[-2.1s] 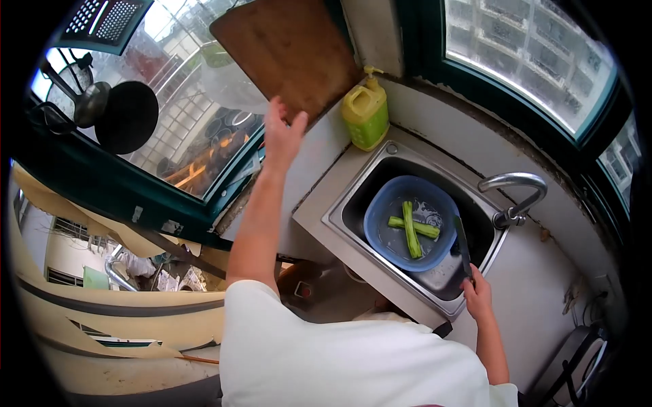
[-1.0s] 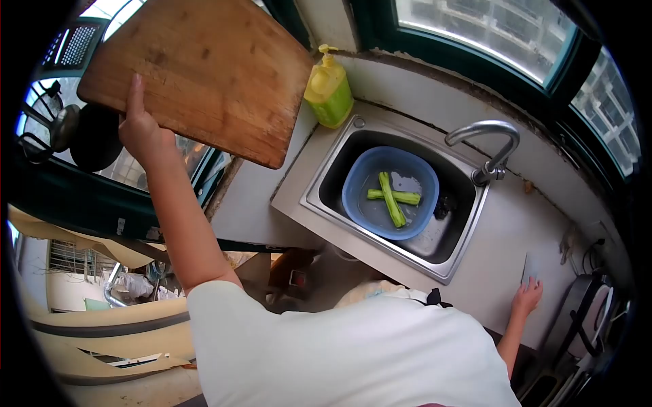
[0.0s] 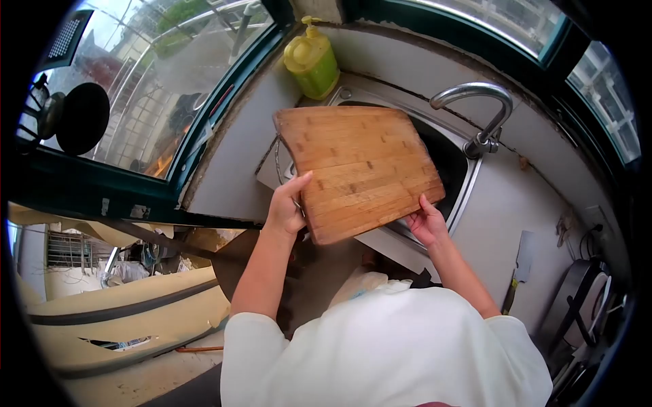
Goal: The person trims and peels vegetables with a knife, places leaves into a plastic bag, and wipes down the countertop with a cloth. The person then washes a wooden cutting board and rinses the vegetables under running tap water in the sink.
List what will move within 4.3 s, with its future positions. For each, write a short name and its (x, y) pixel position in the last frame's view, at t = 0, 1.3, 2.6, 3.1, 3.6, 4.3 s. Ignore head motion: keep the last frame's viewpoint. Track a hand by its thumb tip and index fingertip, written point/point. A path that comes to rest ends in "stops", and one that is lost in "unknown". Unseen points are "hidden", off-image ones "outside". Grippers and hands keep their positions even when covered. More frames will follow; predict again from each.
wooden cutting board: (359, 168) (414, 167) (393, 114) (375, 136) (419, 165) (394, 140)
left hand: (306, 172)/(317, 164) (407, 191)/(408, 163) (371, 78)/(382, 88) (344, 106)/(359, 109) (376, 169)/(376, 150) (346, 134)/(354, 125)
right hand: (425, 193)/(413, 190) (399, 114)/(396, 107) (394, 110)/(380, 123) (425, 149)/(413, 149) (339, 116)/(331, 98) (402, 178)/(393, 155)

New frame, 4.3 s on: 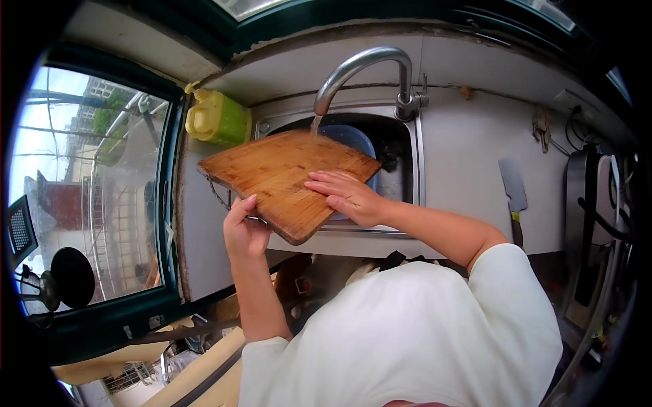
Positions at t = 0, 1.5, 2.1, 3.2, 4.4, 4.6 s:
wooden cutting board: (287, 181) (263, 227) (261, 228) (501, 211) (496, 197) (491, 195)
kitchen knife: (513, 195) (521, 196) (495, 205) (558, 256) (534, 189) (532, 186)
left hand: (249, 197)/(255, 181) (200, 242)/(198, 246) (200, 245)/(206, 233) (467, 211)/(470, 209) (462, 241)/(470, 209) (458, 243)/(463, 210)
right hand: (327, 200)/(312, 179) (518, 221)/(525, 215) (499, 235)/(505, 229) (548, 287)/(554, 282) (534, 212)/(534, 210) (533, 211)/(533, 207)

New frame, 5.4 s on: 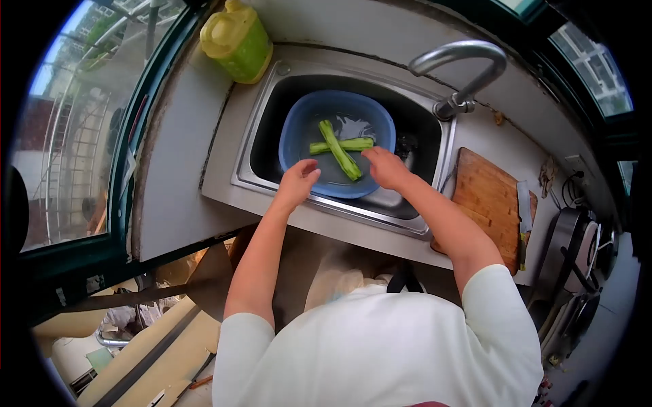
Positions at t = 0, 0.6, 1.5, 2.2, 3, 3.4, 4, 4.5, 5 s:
peeled green vegetable stalk: (344, 146) (342, 149) (348, 133) (360, 102) (341, 98) (346, 111) (351, 103) (351, 114) (463, 161)
left hand: (319, 171)/(315, 162) (332, 151)/(341, 137) (357, 150)/(357, 130) (341, 78)/(360, 79) (335, 86)/(351, 89) (322, 70)/(349, 82) (337, 113)/(342, 108) (359, 152)/(356, 134) (354, 161)/(339, 153)
right hand: (375, 165)/(366, 155) (347, 162)/(356, 152) (477, 93)/(485, 94) (359, 144)/(364, 131) (346, 84)/(359, 86) (366, 151)/(366, 132) (341, 109)/(350, 93) (343, 116)/(350, 92) (448, 182)/(446, 152)

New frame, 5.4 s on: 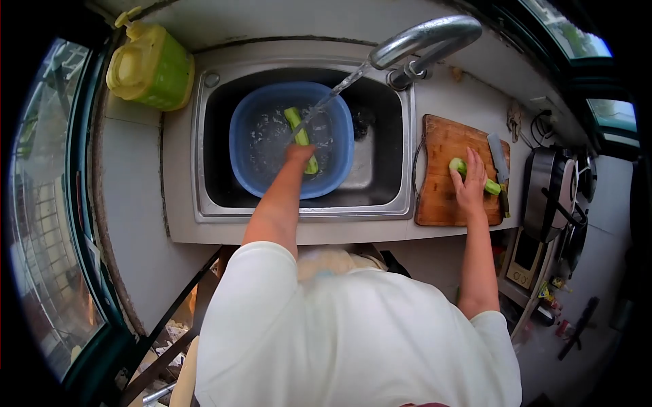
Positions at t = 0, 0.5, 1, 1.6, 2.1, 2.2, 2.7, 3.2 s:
peeled green vegetable stalk: (301, 139) (279, 144) (273, 152) (290, 132) (277, 144) (255, 142) (180, 174) (158, 194)
blue plastic basin: (291, 140) (291, 140) (291, 140) (291, 140) (291, 140) (291, 140) (290, 141) (320, 145)
left hand: (313, 148)/(304, 149) (285, 128)/(297, 123) (257, 94)/(275, 97) (315, 131)/(309, 109) (302, 118)/(285, 82) (285, 110)/(266, 80) (223, 125)/(202, 103) (221, 122)/(204, 102)
right hand: (458, 170)/(469, 151) (291, 149)/(296, 122) (317, 172)/(313, 148) (385, 104)/(390, 86) (434, 56)/(430, 42) (437, 69)/(438, 55) (340, 157)/(344, 159) (377, 141)/(381, 146)

